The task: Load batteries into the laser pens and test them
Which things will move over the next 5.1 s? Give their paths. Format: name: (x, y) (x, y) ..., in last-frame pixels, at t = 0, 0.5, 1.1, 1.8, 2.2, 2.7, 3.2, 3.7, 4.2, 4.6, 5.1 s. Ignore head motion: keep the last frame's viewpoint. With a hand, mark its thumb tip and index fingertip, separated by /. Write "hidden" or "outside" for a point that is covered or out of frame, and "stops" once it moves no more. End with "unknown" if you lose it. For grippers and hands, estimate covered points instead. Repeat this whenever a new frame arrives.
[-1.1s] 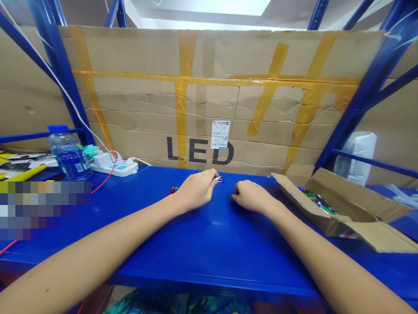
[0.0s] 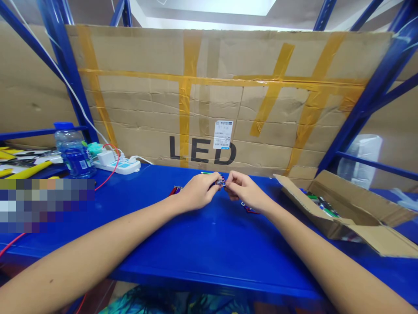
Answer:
left hand: (219, 186)/(220, 188) (222, 183)/(224, 180) (219, 183)/(218, 184) (215, 179)/(215, 176) (221, 172)/(224, 170) (194, 149)/(211, 161) (197, 149)/(212, 165) stops
right hand: (224, 184)/(231, 186) (230, 181)/(233, 185) (228, 181)/(229, 187) (225, 187)/(221, 187) (224, 186)/(225, 194) (225, 186)/(228, 193) (224, 187)/(226, 192) (226, 182)/(225, 187) (226, 181)/(224, 186) (226, 181)/(226, 187) (228, 178)/(226, 183)

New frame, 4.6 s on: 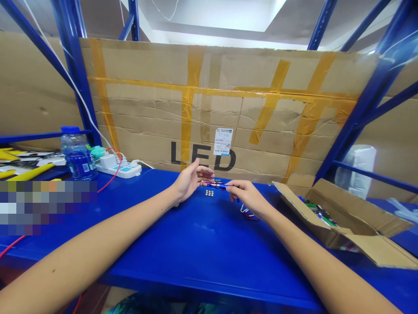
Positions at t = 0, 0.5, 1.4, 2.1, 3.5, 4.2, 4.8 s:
blue laser pen: (220, 185) (220, 182) (221, 182) (224, 180) (210, 175) (210, 177) (210, 180)
left hand: (200, 157)/(213, 172) (201, 157)/(213, 174) (201, 156)/(213, 173) (221, 178)/(219, 179) (206, 174)/(209, 176) (207, 184)/(210, 179) (208, 187)/(211, 182)
right hand: (226, 187)/(225, 193) (228, 184)/(226, 190) (228, 183)/(227, 189) (222, 180)/(219, 185) (217, 176)/(211, 177) (211, 181)/(208, 180) (211, 185)/(209, 181)

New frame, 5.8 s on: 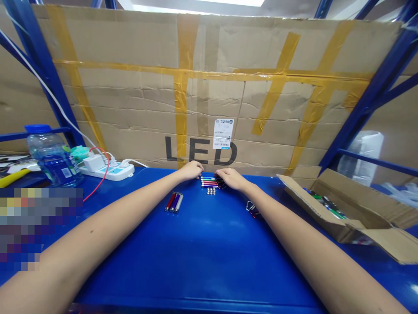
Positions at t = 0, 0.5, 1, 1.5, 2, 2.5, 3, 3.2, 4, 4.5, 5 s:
silver laser pen: (179, 201) (179, 201) (182, 201) (227, 188) (226, 186) (226, 185) (223, 193) (222, 196) (218, 193) (218, 194) (215, 196)
silver pen end cap: (176, 211) (176, 211) (192, 212) (209, 214) stops
left hand: (202, 172)/(205, 173) (178, 188)/(182, 191) (182, 191)/(182, 195) (211, 207)/(211, 209) (206, 198)/(213, 195) (203, 199)/(209, 204) (201, 199)/(202, 203) (202, 197)/(202, 199) (212, 193)/(217, 193) (202, 206)/(210, 207) (208, 202)/(211, 202)
right hand: (216, 171)/(215, 180) (197, 204)/(188, 202) (180, 214)/(179, 208) (231, 195)/(225, 188) (229, 192)/(223, 183) (230, 192)/(222, 181) (228, 202)/(222, 198) (226, 206)/(223, 201) (220, 201)/(215, 197) (221, 199)/(216, 198) (222, 199)/(216, 202)

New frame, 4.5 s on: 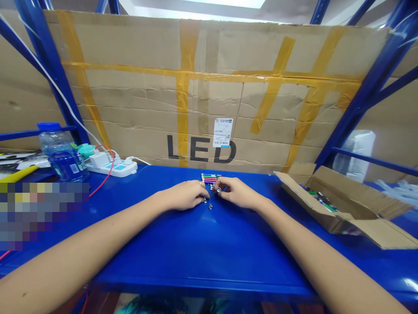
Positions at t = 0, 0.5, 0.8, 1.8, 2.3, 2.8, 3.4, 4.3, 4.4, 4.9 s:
silver laser pen: (218, 189) (215, 191) (216, 186) (217, 183) stops
left hand: (203, 199)/(210, 200) (208, 195)/(211, 195) (215, 194)/(215, 192) (214, 188)/(216, 184) (216, 188)/(215, 186) (214, 187)/(215, 185) stops
right hand: (221, 193)/(216, 192) (222, 192)/(216, 195) (221, 186)/(212, 189) (219, 181)/(214, 183) (220, 179)/(212, 183) (221, 177)/(212, 181) (219, 179)/(214, 180) (222, 178)/(214, 182) stops

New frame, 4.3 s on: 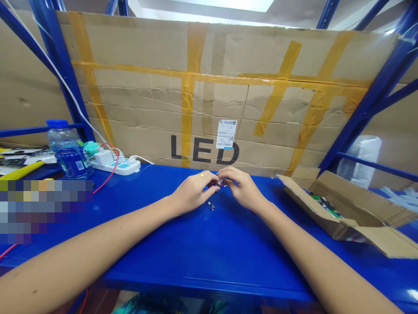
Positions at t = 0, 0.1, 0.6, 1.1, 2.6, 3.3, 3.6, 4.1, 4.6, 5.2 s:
button cell battery: hidden hidden (206, 200) (206, 200) (206, 200) (206, 200) (207, 200) (209, 185) (214, 184) hidden
left hand: (218, 187)/(218, 184) (218, 188)/(218, 185) (217, 187)/(218, 184) (217, 186)/(219, 185) (215, 185)/(217, 183) (204, 191)/(205, 192) (204, 199)/(208, 200) (205, 190)/(205, 192) (211, 186)/(216, 185) (209, 202)/(212, 205)
right hand: (226, 179)/(217, 183) (226, 179)/(216, 182) (225, 178)/(217, 181) (223, 180)/(217, 181) (221, 181)/(218, 179) (219, 187)/(215, 185) (217, 185)/(216, 183) (218, 188)/(215, 186) stops

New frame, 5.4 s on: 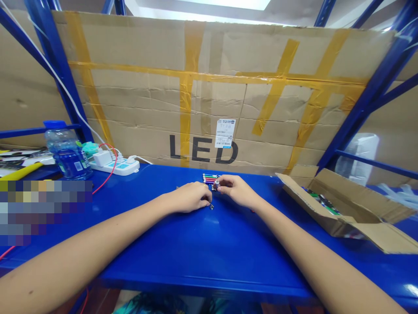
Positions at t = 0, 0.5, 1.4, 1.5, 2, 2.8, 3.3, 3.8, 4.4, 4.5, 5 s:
silver laser pen: (217, 182) (214, 187) (203, 173) (203, 173) (212, 181) (212, 186) (213, 182) (213, 184) (209, 177) (210, 173) (201, 171)
silver pen end cap: (212, 207) (212, 207) (210, 209) (210, 209) (217, 181) (216, 187) (217, 183) (218, 184) (220, 177) (224, 174) (207, 174)
button cell battery: (209, 202) (212, 181) hidden hidden hidden hidden hidden hidden hidden hidden hidden
left hand: (207, 203)/(210, 206) (211, 183)/(214, 182) (207, 177)/(209, 177) (207, 176)/(210, 176) (215, 184)/(217, 182) (211, 186)/(210, 190) (212, 181)/(212, 186) (215, 186)/(214, 188) (218, 176)/(217, 170) (206, 159)/(215, 167) (202, 165)/(202, 168)
right hand: (218, 189)/(216, 189) (216, 194)/(213, 193) (209, 209)/(213, 208) (210, 210)/(212, 211) (220, 180)/(220, 182) (214, 185)/(219, 188) (214, 184)/(220, 187) (214, 184)/(220, 186) (219, 174)/(225, 178) (221, 174)/(227, 178) (234, 181)/(238, 185)

